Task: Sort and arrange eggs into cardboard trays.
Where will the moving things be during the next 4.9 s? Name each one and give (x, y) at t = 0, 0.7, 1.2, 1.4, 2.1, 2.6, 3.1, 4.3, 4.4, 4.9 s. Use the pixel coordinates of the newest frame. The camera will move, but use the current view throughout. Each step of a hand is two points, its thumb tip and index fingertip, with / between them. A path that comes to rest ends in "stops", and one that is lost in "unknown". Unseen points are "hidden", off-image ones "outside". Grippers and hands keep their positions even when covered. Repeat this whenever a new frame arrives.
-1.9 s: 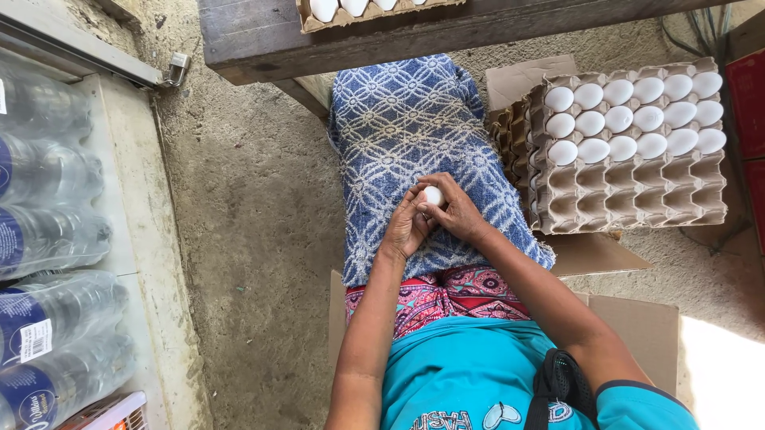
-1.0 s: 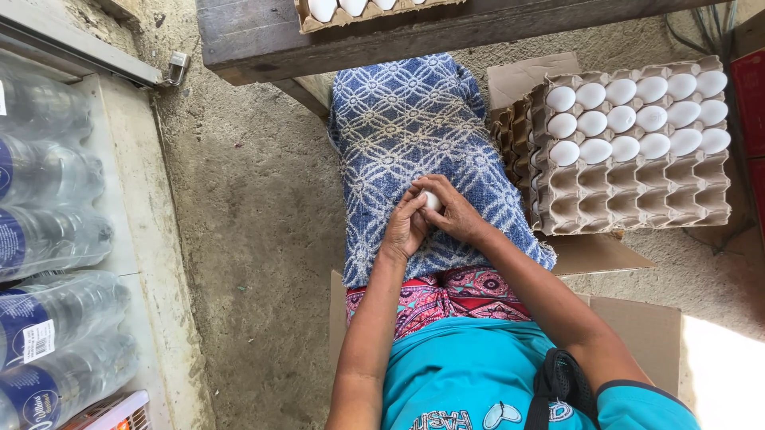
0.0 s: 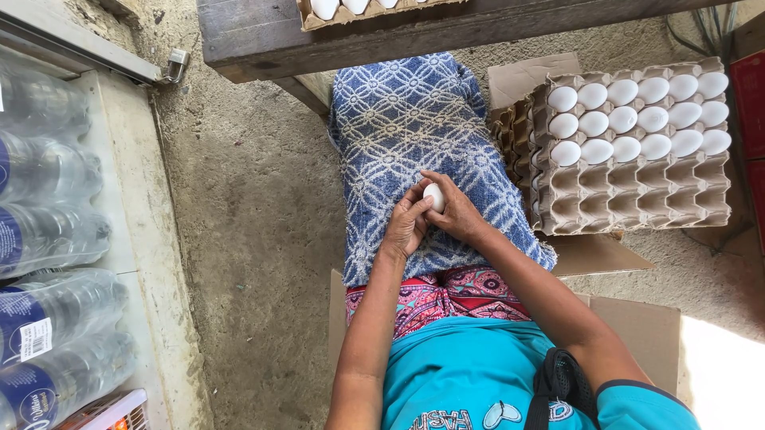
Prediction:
white egg: (434, 197) (434, 200) (433, 201) (431, 201) (431, 200) (431, 201) (429, 198) outside outside outside
left hand: (429, 198)/(429, 183) (424, 193)/(428, 186) (424, 193)/(425, 186) (423, 193)/(424, 187) (426, 195)/(425, 185) (416, 189)/(425, 185) (423, 192)/(425, 187) outside outside outside
right hand: (427, 211)/(422, 169) (425, 213)/(419, 176) (424, 210)/(417, 183) (423, 211)/(417, 184) (422, 210)/(417, 178) (415, 211)/(418, 185) (428, 194)/(422, 184) outside outside outside

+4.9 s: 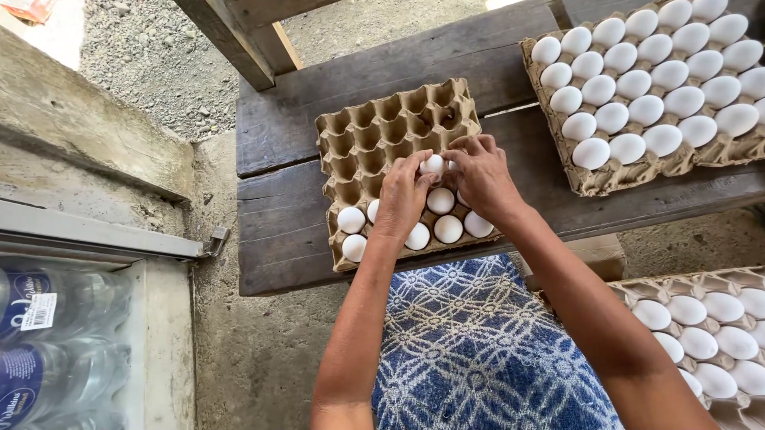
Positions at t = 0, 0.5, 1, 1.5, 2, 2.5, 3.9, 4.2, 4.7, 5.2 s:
white egg: (432, 166) (435, 167) (434, 169) (469, 164) stops
white egg: outside outside outside outside outside outside outside (593, 417) (495, 411) (496, 404)
left hand: (433, 175)/(429, 150) (437, 178)/(434, 155) (437, 180)/(434, 157) (434, 234)/(433, 227) (534, 377)/(529, 344) (500, 359)/(496, 337) (477, 358)/(476, 339) (476, 385)/(484, 359) (458, 376)/(471, 355) (462, 376)/(477, 361)
right hand: (451, 177)/(443, 157) (452, 175)/(445, 161) (456, 177)/(443, 157) (527, 243)/(522, 226) outside/(587, 424) outside outside (551, 409)/(563, 377) (468, 413)/(463, 384) (482, 369)/(470, 373)

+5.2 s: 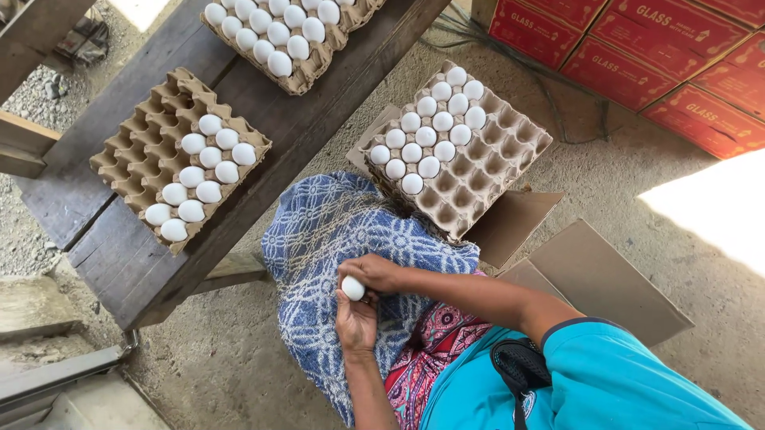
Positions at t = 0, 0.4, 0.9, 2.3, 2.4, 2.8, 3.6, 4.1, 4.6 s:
white egg: (353, 288) (349, 280) (349, 288) (328, 298) (328, 299) (331, 303) (325, 306) (316, 306) (193, 281)
left hand: (336, 291)/(345, 273) (333, 286)/(339, 269) (337, 290)/(334, 273) (333, 290)/(335, 279) (337, 287)/(337, 279) (343, 286)/(345, 272) (328, 289)/(347, 270) (338, 295)/(336, 281) (258, 266)/(236, 253)
right hand: (339, 275)/(341, 285) (346, 277)/(338, 271) (356, 305)/(329, 274) (346, 299)/(334, 274) (345, 299)/(331, 278) (349, 308)/(331, 282) (347, 274)/(332, 260) (349, 305)/(329, 279) (292, 265)/(266, 242)

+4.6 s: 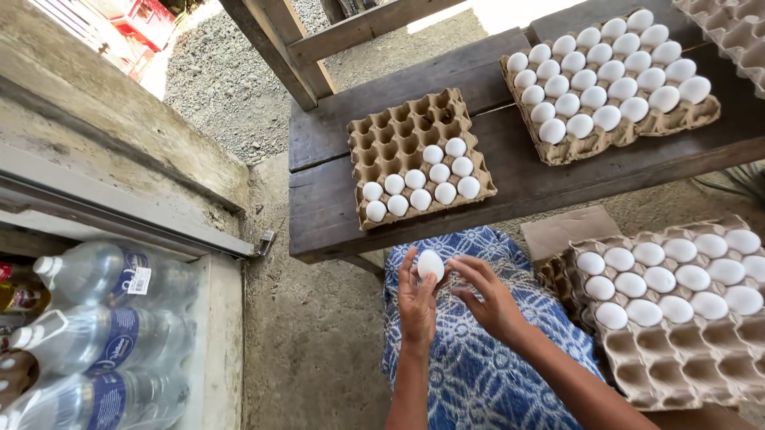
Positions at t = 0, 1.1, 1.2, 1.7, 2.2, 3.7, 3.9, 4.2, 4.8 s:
white egg: (430, 266) (390, 148) (390, 150) (389, 156) (389, 156) (415, 172) (414, 169) (416, 172) (419, 153)
left hand: (430, 275)/(417, 250) (400, 165)/(399, 167) (402, 166)/(401, 169) (396, 169)/(395, 164) (440, 302)/(444, 297) (418, 173)/(413, 162) (421, 173)/(414, 161) (419, 170)/(413, 161) (497, 319)/(495, 303)
right hand: (452, 294)/(449, 261) (408, 176)/(411, 161) (410, 176)/(413, 163) (420, 172)/(419, 153) (482, 298)/(480, 292) (436, 263)/(428, 258) (436, 266)/(430, 261) (438, 276)/(432, 271) (499, 332)/(496, 313)

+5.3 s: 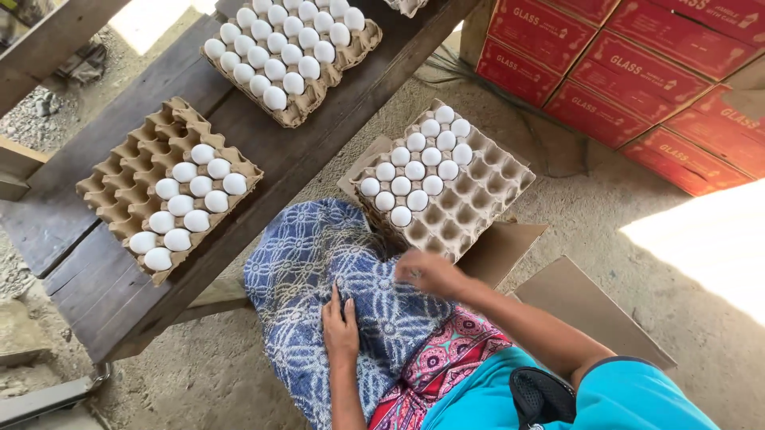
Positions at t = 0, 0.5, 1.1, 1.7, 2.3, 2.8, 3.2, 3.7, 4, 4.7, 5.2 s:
white egg: (461, 154) (465, 154) (465, 155) (318, 336) (311, 344) (312, 343) (307, 341) (305, 346) (312, 346) (307, 351) (313, 343)
left hand: (349, 300)/(332, 283) (347, 303)/(337, 290) (349, 306)/(338, 293) (326, 334)/(322, 316) (320, 327)/(324, 316) (317, 331)/(321, 317) (317, 327)/(318, 312) (321, 332)/(318, 313) (319, 326)/(324, 311) (327, 332)/(320, 308) (324, 326)/(327, 317)
right hand: (402, 279)/(398, 277) (459, 161)/(472, 141) (461, 159)/(472, 143) (337, 323)/(328, 305) (330, 350)/(313, 318) (326, 297)/(321, 305) (328, 344)/(313, 314) (333, 341)/(309, 318) (331, 355)/(313, 321) (327, 325)/(315, 321) (327, 332)/(322, 320)

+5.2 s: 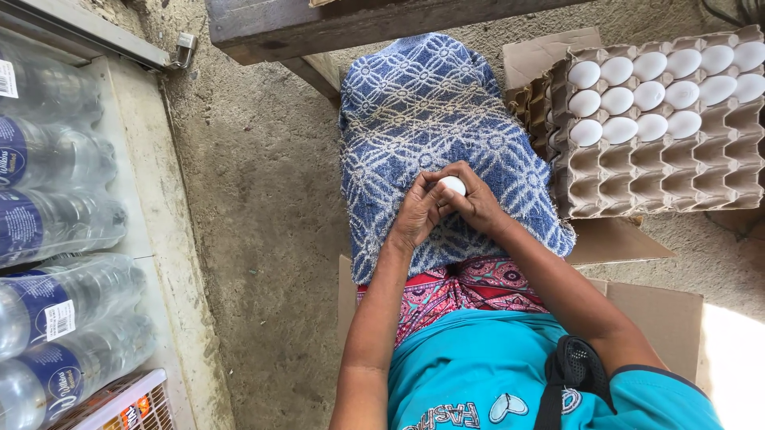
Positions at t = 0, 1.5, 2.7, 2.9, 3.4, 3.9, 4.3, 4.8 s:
white egg: (452, 188) (450, 183) (378, 118) (341, 25) outside outside outside outside
left hand: (438, 182)/(441, 176) (456, 192)/(444, 170) (374, 131)/(369, 108) (343, 40)/(325, 16) outside outside (376, 52)/(370, 47) (450, 172)/(451, 161)
right hand: (443, 189)/(439, 176) (462, 164)/(443, 157) (429, 168)/(420, 168) (402, 73)/(395, 69) outside outside (456, 85)/(447, 68) (474, 206)/(477, 177)

